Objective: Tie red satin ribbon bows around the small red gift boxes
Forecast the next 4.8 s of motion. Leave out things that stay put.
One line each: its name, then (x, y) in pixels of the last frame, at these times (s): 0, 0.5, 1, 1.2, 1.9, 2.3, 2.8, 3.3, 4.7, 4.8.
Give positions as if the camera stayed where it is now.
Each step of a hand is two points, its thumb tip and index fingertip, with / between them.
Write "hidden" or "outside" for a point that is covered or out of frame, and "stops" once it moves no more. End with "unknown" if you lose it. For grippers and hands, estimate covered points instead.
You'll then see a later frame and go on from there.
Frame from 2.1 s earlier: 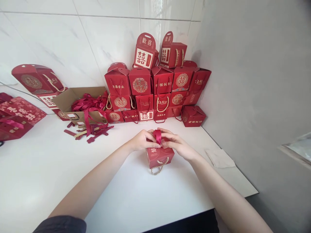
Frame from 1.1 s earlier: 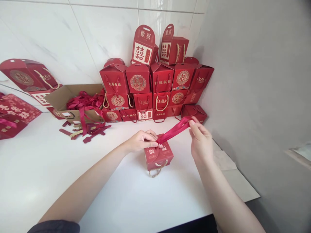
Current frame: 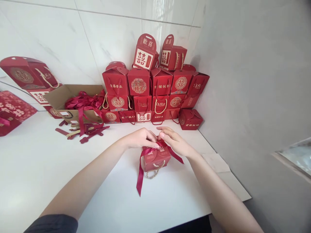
red satin ribbon: (156, 144) (157, 147) (159, 147) (160, 147) (160, 146) (161, 145) (161, 144) (161, 144) (167, 144) (167, 144)
right hand: (160, 135)/(159, 141) (164, 152)/(164, 157) (165, 141)/(163, 140) (162, 140)/(157, 140) (163, 142)/(159, 141) (165, 142)/(162, 138) (164, 142)/(163, 137) (173, 138)/(172, 121) (172, 136)/(169, 139) (170, 135)/(166, 141)

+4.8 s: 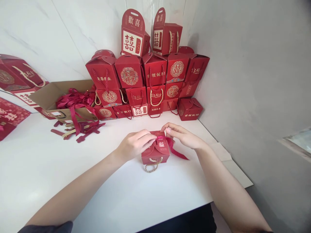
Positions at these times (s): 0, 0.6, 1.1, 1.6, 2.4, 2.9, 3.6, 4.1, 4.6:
red satin ribbon: (163, 139) (161, 140) (157, 141) (154, 145) (151, 145) (154, 144) (155, 142) (149, 141) (150, 141)
left hand: (153, 140)/(156, 139) (153, 140)/(155, 139) (148, 141)/(142, 138) (145, 143)/(138, 147) (129, 153)/(130, 154) (145, 143)/(144, 145) (150, 144)/(153, 140) (154, 149)/(156, 142) (154, 142)/(150, 139)
right hand: (166, 129)/(162, 135) (164, 138)/(171, 145) (170, 142)/(175, 146) (167, 142)/(170, 147) (167, 145)/(169, 153) (166, 145)/(167, 150) (167, 146)/(165, 146) (154, 141)/(149, 140) (154, 136)/(155, 138)

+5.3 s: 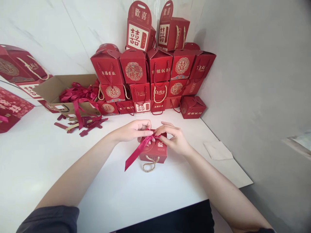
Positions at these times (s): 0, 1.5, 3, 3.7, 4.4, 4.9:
left hand: (154, 132)/(148, 133) (148, 136)/(148, 134) (136, 143)/(141, 154) (141, 135)/(146, 134) (143, 133)/(147, 132) (144, 135)/(143, 136)
right hand: (158, 135)/(156, 137) (156, 136)/(153, 135) (163, 134)/(157, 134) (160, 134)/(161, 135) (160, 133)/(163, 136) (161, 131)/(165, 138)

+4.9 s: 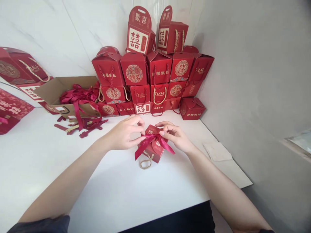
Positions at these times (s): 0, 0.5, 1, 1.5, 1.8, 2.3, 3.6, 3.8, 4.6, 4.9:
red satin ribbon: (154, 137) (151, 137) (152, 136) (152, 135) (152, 135) (153, 137) (145, 147) (146, 143) (154, 141) (155, 143)
left hand: (144, 137)/(143, 138) (144, 130)/(137, 136) (142, 135)/(142, 139) (144, 132)/(140, 141) (145, 132)/(138, 140) (148, 135)/(140, 141) (154, 136)/(137, 136) (155, 137)/(137, 136) (154, 147)/(141, 141) (158, 142)/(140, 140)
right hand: (161, 132)/(165, 139) (161, 130)/(163, 138) (170, 124)/(169, 131) (166, 136)/(165, 137) (170, 134)/(176, 138) (176, 148)/(183, 150) (144, 160)/(145, 159) (145, 159)/(140, 156) (162, 136)/(159, 132) (160, 133)/(163, 140)

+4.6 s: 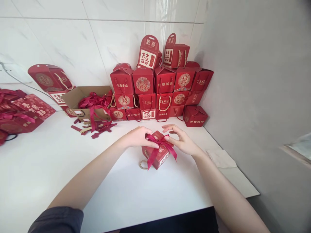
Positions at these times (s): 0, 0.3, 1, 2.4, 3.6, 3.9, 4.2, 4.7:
small red gift box with gold rope handle: (157, 151) (158, 150) (158, 150) (158, 146) (156, 144) stops
red satin ribbon: (159, 142) (160, 144) (159, 142) (159, 139) (158, 138) (156, 136) stops
left hand: (159, 147)/(147, 142) (163, 144)/(147, 141) (161, 146)/(147, 142) (161, 140)/(147, 137) (160, 138)/(145, 135) (157, 138)/(144, 135) (156, 137)/(144, 135) (154, 129)/(145, 136)
right hand: (166, 138)/(164, 134) (165, 134)/(167, 142) (163, 132)/(165, 140) (164, 129)/(162, 136) (163, 130)/(166, 138) (163, 130)/(163, 136) (163, 130)/(164, 138) (170, 132)/(173, 147)

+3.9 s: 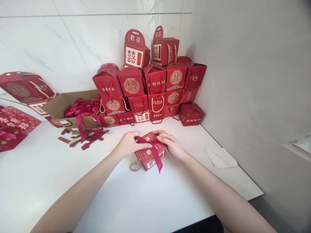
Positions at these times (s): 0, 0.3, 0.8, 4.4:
small red gift box with gold rope handle: (151, 151) (150, 151) outside outside
red satin ribbon: (151, 144) (151, 144) outside outside
small red gift box with gold emblem: (191, 115) (191, 115) (191, 115) (185, 124)
left hand: (152, 146)/(137, 143) (150, 144)/(137, 143) (147, 137)/(138, 144) (118, 111)/(114, 100)
right hand: (158, 136)/(158, 143) (158, 137)/(159, 144) (165, 139)/(169, 155) (176, 119)/(186, 114)

